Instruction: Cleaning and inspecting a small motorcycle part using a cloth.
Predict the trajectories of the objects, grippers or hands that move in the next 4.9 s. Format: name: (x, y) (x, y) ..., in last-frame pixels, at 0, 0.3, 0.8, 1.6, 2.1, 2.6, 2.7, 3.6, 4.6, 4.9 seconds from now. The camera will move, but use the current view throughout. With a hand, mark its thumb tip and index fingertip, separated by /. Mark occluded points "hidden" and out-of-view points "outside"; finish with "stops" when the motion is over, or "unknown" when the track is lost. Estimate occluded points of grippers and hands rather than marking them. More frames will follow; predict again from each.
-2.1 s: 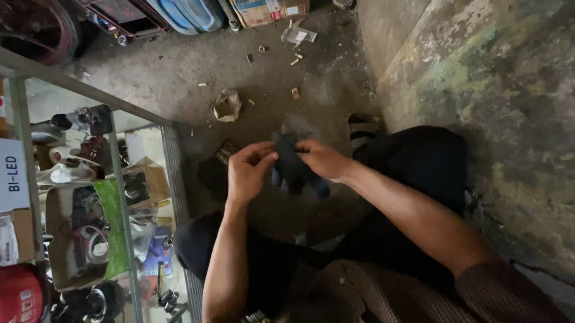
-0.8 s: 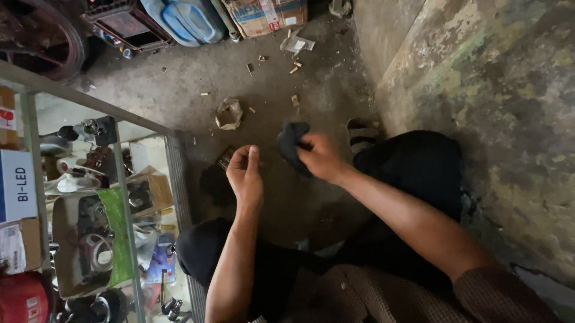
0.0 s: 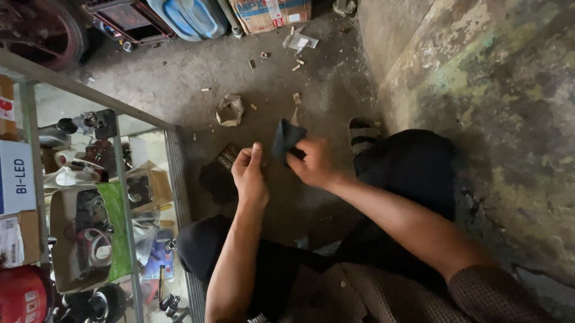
dark blue cloth: (286, 141) (285, 147) (286, 152) (290, 151) (283, 144) (278, 148) (284, 151) (285, 167) (279, 154) (281, 155)
left hand: (256, 147)/(260, 155) (264, 151)/(268, 149) (265, 153)/(270, 157) (278, 162)/(276, 163) (279, 166)/(279, 172) (278, 164)/(272, 170) (281, 165)/(273, 171) (255, 154)/(257, 160) (259, 150)/(261, 154) (268, 150)/(265, 156)
right hand: (287, 155)/(291, 152) (285, 153)/(283, 154) (284, 160)/(279, 159) (287, 142)/(283, 145) (285, 142)/(280, 146) (283, 149)/(292, 152) (284, 143)/(297, 150) (282, 155)/(279, 160) (279, 158)/(276, 152) (280, 156)/(277, 151)

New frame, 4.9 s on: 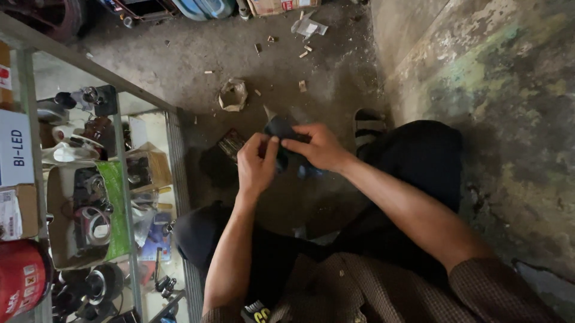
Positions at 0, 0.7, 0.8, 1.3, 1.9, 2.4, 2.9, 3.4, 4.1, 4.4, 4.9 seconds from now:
dark blue cloth: (286, 144) (282, 141) (282, 142) (290, 135) (294, 138) (295, 138) (299, 137) (296, 154) (288, 152) (288, 154) (300, 144)
small thin metal part: hidden (266, 147) (266, 146) (263, 135) (281, 141) hidden hidden hidden hidden hidden (272, 142)
left hand: (274, 138)/(270, 143) (260, 136)/(268, 143) (259, 135)/(267, 140) (249, 131)/(256, 129) (277, 143)/(274, 141) (279, 143)/(276, 148) (280, 149)/(276, 151) (269, 139)/(268, 144) (266, 137)/(264, 145) (270, 142)/(268, 138) (265, 141)/(266, 142)
right hand: (286, 144)/(282, 139) (285, 149)/(284, 144) (285, 149)/(282, 143) (287, 137)/(283, 127) (290, 132)/(284, 127) (294, 130)/(291, 122) (301, 121)/(299, 108) (295, 137)/(290, 130) (284, 150)/(282, 138) (285, 149)/(280, 138) (298, 128)/(296, 119)

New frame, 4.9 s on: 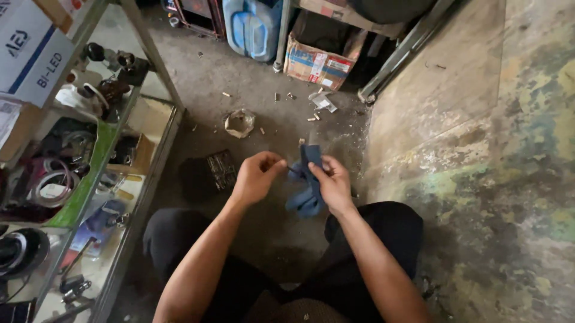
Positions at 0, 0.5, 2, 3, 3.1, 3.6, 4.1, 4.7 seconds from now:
dark blue cloth: (307, 179) (288, 203) (303, 182) (298, 177) (303, 178) (305, 183) (316, 176) (300, 192)
small thin metal part: (287, 167) hidden hidden (272, 156) (275, 150) (291, 169) hidden hidden
left hand: (283, 163)/(281, 165) (289, 169)/(284, 165) (291, 151)/(290, 155) (265, 142)/(271, 142) (270, 144)/(275, 142) (293, 174)/(285, 169) (287, 165)/(287, 158) (292, 172)/(289, 165)
right hand: (312, 165)/(312, 158) (298, 178)/(290, 169) (307, 169)/(305, 161) (304, 171)/(302, 164) (309, 167)/(308, 159) (305, 166)/(305, 158) (330, 154)/(319, 148) (301, 176)/(292, 171)

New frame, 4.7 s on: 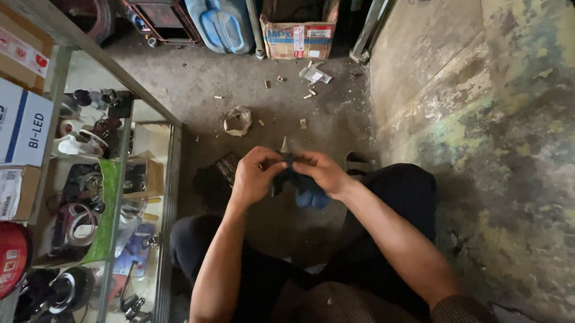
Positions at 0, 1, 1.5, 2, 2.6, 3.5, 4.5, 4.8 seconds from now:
dark blue cloth: (298, 183) (303, 179) (296, 175) (298, 176) (303, 175) (307, 170) (306, 175) (305, 180)
left hand: (283, 166)/(279, 161) (286, 161)/(284, 156) (278, 155)/(278, 156) (280, 155)/(279, 155) (286, 156)/(284, 151) (286, 156)/(286, 149) (277, 157)/(272, 148) (283, 161)/(278, 157)
right hand: (294, 167)/(286, 165) (298, 164)/(295, 155) (295, 164)/(294, 156) (296, 163)/(294, 154) (299, 159)/(296, 149) (306, 152)/(305, 143) (306, 154)/(302, 144) (301, 162)/(293, 156)

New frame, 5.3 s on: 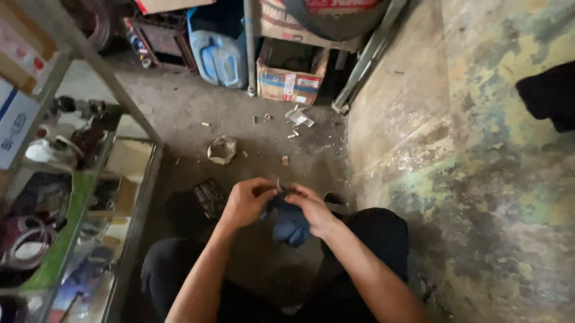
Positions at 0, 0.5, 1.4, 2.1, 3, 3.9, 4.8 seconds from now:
dark blue cloth: (289, 220) (284, 216) (292, 202) (277, 205) (279, 198) (280, 197) (284, 193)
left hand: (274, 193)/(275, 187) (271, 189)/(265, 187) (279, 178)/(277, 179) (268, 177)/(266, 181) (266, 162)/(270, 169) (275, 181)/(275, 168) (273, 182)/(272, 177)
right hand: (287, 200)/(279, 191) (282, 198)/(279, 190) (289, 193)/(288, 185) (281, 191)/(278, 187) (287, 185)/(285, 183) (284, 177)/(280, 174) (288, 173)/(287, 173)

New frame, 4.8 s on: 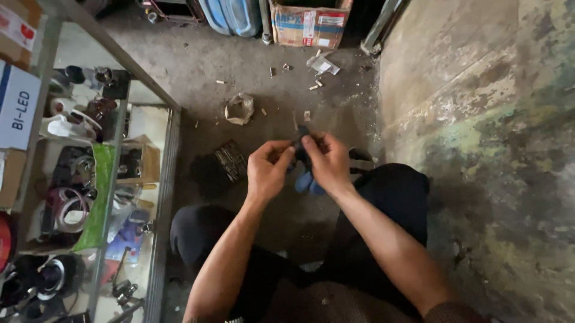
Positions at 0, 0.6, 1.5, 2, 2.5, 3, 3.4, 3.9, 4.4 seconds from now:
dark blue cloth: (304, 161) (309, 157) (316, 154) (317, 155) (318, 165) (309, 173) (309, 167) (306, 165) (307, 171)
left hand: (290, 150)/(290, 145) (290, 147)/(297, 152) (287, 147)/(296, 159) (283, 147)/(290, 160) (280, 145)/(284, 160) (284, 149)/(286, 150) (291, 149)/(289, 152) (282, 132)/(278, 144) (292, 141)/(293, 140)
right hand: (307, 139)/(305, 139) (310, 138)/(310, 136) (315, 138)/(319, 133) (322, 130)/(319, 131) (334, 130)/(320, 133) (302, 159)/(297, 151) (305, 153)/(300, 150) (307, 151)/(306, 144) (308, 150)/(304, 144)

